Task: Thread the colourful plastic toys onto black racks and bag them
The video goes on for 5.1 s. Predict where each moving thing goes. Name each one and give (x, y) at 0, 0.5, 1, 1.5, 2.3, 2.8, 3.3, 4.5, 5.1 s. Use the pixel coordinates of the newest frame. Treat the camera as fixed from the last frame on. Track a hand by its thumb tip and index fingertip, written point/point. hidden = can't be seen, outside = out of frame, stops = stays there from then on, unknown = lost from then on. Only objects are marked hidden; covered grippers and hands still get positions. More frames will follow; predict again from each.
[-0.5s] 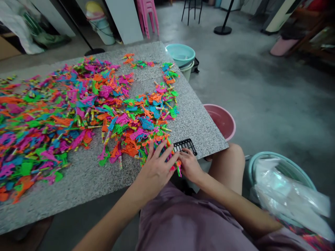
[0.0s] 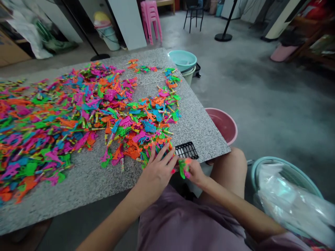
black plastic rack: (174, 154) (175, 156) (173, 156) (170, 163) (71, 214) (70, 211) (70, 205) (145, 164) (149, 170)
green and pink toy bunch: (183, 167) (191, 152) (181, 162) hidden hidden hidden hidden hidden hidden
left hand: (174, 167)/(179, 157) (175, 166)/(179, 155) (177, 170)/(179, 156) (176, 174)/(180, 165) (59, 231)/(70, 213) (59, 231)/(73, 213) (61, 230)/(70, 211) (150, 181)/(152, 166) (150, 190)/(153, 176)
right hand: (179, 165)/(173, 165) (180, 165)/(182, 161) (177, 168)/(176, 162) (185, 170)/(181, 155) (112, 184)/(98, 179) (86, 160)/(85, 158) unknown

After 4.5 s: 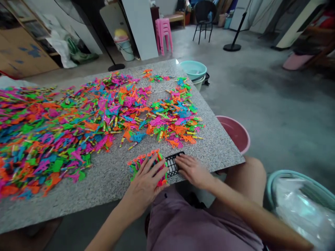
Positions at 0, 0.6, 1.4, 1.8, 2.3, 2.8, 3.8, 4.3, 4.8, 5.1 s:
black plastic rack: (161, 168) (165, 174) (161, 175) (160, 174) (160, 173) (160, 176) (163, 171) stops
orange toy bunch: (189, 139) (192, 142) (177, 159) (174, 160) (170, 162) (165, 162) hidden hidden hidden hidden
orange and pink toy bunch: hidden hidden hidden hidden hidden hidden (182, 176) (171, 179) hidden hidden
green and orange toy bunch: hidden hidden hidden hidden hidden hidden hidden hidden (187, 139) (192, 147)
left hand: (167, 185)/(168, 169) (166, 194)/(169, 180) (169, 190)/(168, 180) (169, 190)/(168, 179) (169, 190)/(168, 180) (170, 191)/(169, 180) (169, 189)/(170, 179) (171, 189)/(175, 174) (166, 184)/(174, 175) (167, 185)/(173, 176)
right hand: (182, 170)/(175, 161) (200, 146)/(198, 144) (172, 165)/(171, 163) (169, 165)/(166, 164) (169, 166)/(165, 165) (172, 160)/(169, 155) (176, 179)/(177, 179) (172, 182)/(169, 179) (192, 145)/(193, 144) (199, 159)/(202, 161)

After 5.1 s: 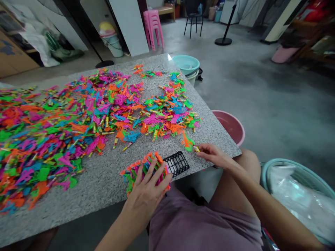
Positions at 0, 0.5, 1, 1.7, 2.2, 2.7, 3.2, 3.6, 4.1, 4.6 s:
green and orange toy bunch: (188, 144) (177, 157) (162, 158) hidden hidden hidden hidden hidden hidden hidden
orange toy bunch: hidden hidden hidden hidden (192, 133) (190, 159) (171, 176) hidden hidden hidden
orange and green toy bunch: hidden hidden hidden hidden (188, 138) (188, 138) (188, 138) (188, 138) (191, 148) (172, 154)
left hand: (165, 185)/(171, 175) (164, 186)/(171, 177) (168, 185)/(171, 175) (167, 184)/(170, 176) (167, 182)/(170, 174) (167, 184)/(170, 177) (168, 183)/(172, 165) (168, 184)/(172, 173) stops
right hand: (196, 155)/(200, 157) (170, 160)/(168, 160) (165, 160)/(161, 160) (168, 139)/(167, 135) (194, 142)/(196, 140) (179, 172)/(180, 169) (175, 178)/(172, 172) (183, 157)/(181, 150) (187, 140)/(186, 143) (171, 161)/(166, 159)

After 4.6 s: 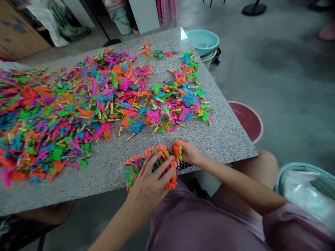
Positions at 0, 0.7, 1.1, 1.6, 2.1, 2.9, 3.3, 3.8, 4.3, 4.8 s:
black plastic rack: (161, 166) (162, 169) (163, 172) (162, 168) (162, 168) (162, 173) (161, 170) (159, 168) (158, 165) (162, 167)
orange and green toy bunch: (178, 151) (171, 154) hidden hidden hidden hidden hidden hidden hidden hidden
blue and pink toy bunch: hidden hidden (199, 120) (195, 123) (200, 160) (178, 169) hidden hidden hidden hidden
green and pink toy bunch: hidden hidden hidden hidden (214, 116) (214, 116) (212, 111) (221, 129) (180, 149) hidden
left hand: (171, 182)/(176, 169) (172, 180)/(178, 166) (176, 186)/(181, 165) (176, 185)/(180, 165) (172, 180)/(178, 165) (182, 180)/(185, 163) (177, 177)/(183, 164) (179, 179)/(183, 163) (177, 179)/(181, 165) (177, 176)/(182, 164)
right hand: (175, 154)/(171, 152) (173, 153)/(167, 148) (201, 130)/(200, 127) (190, 129)/(197, 125) (188, 165)/(190, 162) (181, 171)/(177, 168) (196, 124)/(200, 118) (210, 139)/(213, 138) (175, 154)/(172, 150) (185, 139)/(182, 131)

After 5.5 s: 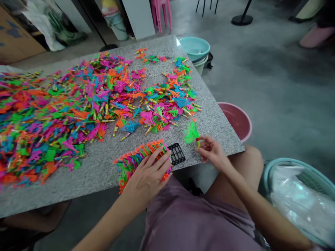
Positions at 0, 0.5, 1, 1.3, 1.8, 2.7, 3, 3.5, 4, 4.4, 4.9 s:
black plastic rack: (153, 163) (152, 164) (151, 162) (152, 163) (151, 162) (150, 157) (150, 159) (144, 160) (144, 160) (150, 162) (147, 163)
green toy bunch: (192, 133) (182, 160) (175, 169) (173, 169) hidden hidden hidden hidden hidden hidden hidden
pink and green toy bunch: hidden hidden hidden hidden (194, 128) (169, 147) (169, 148) hidden hidden hidden hidden
pink and orange toy bunch: hidden hidden hidden hidden (193, 119) (193, 119) (193, 119) (193, 119) (203, 126) (199, 144) (179, 155)
left hand: (168, 173)/(172, 162) (168, 173)/(173, 160) (168, 173)/(174, 158) (176, 179)/(174, 159) (168, 173)/(171, 160) (167, 173)/(170, 160) (171, 178)/(171, 159) (126, 125)/(135, 120) (130, 154)/(132, 133) (171, 171)/(174, 163) (168, 169)/(170, 166)
right hand: (196, 148)/(198, 143) (176, 165)/(175, 165) (176, 164)/(172, 161) (175, 128)/(175, 123) (203, 129)/(202, 129) (169, 150)/(166, 146) (175, 149)/(173, 143) (160, 137)/(160, 134) (189, 133)/(191, 132) (189, 158)/(192, 158) (175, 162)/(175, 161)

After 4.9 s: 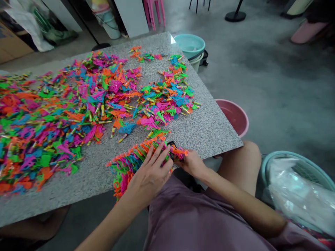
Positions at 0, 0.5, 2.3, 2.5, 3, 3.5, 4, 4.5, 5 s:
black plastic rack: (148, 163) (143, 163) (146, 157) (146, 158) (145, 156) (141, 159) (142, 163) (139, 162) (138, 160)
green and orange toy bunch: hidden hidden (180, 134) (172, 132) (168, 141) hidden hidden hidden hidden
blue toy bunch: hidden hidden hidden hidden hidden (180, 101) (190, 149) (171, 158) (162, 149)
left hand: (169, 169)/(170, 165) (168, 167)/(173, 154) (165, 167)/(171, 157) (165, 167)/(170, 157) (164, 168)/(170, 157) (163, 166)/(169, 158) (165, 168)/(169, 158) (165, 167)/(170, 153) (162, 162)/(168, 155)
right hand: (176, 161)/(175, 160) (175, 161)/(170, 160) (176, 145)/(177, 145) (168, 146)/(168, 143) (165, 147)/(162, 144) (179, 119)/(179, 114) (178, 158)/(178, 156) (173, 161)/(171, 160) (202, 103)/(196, 102)

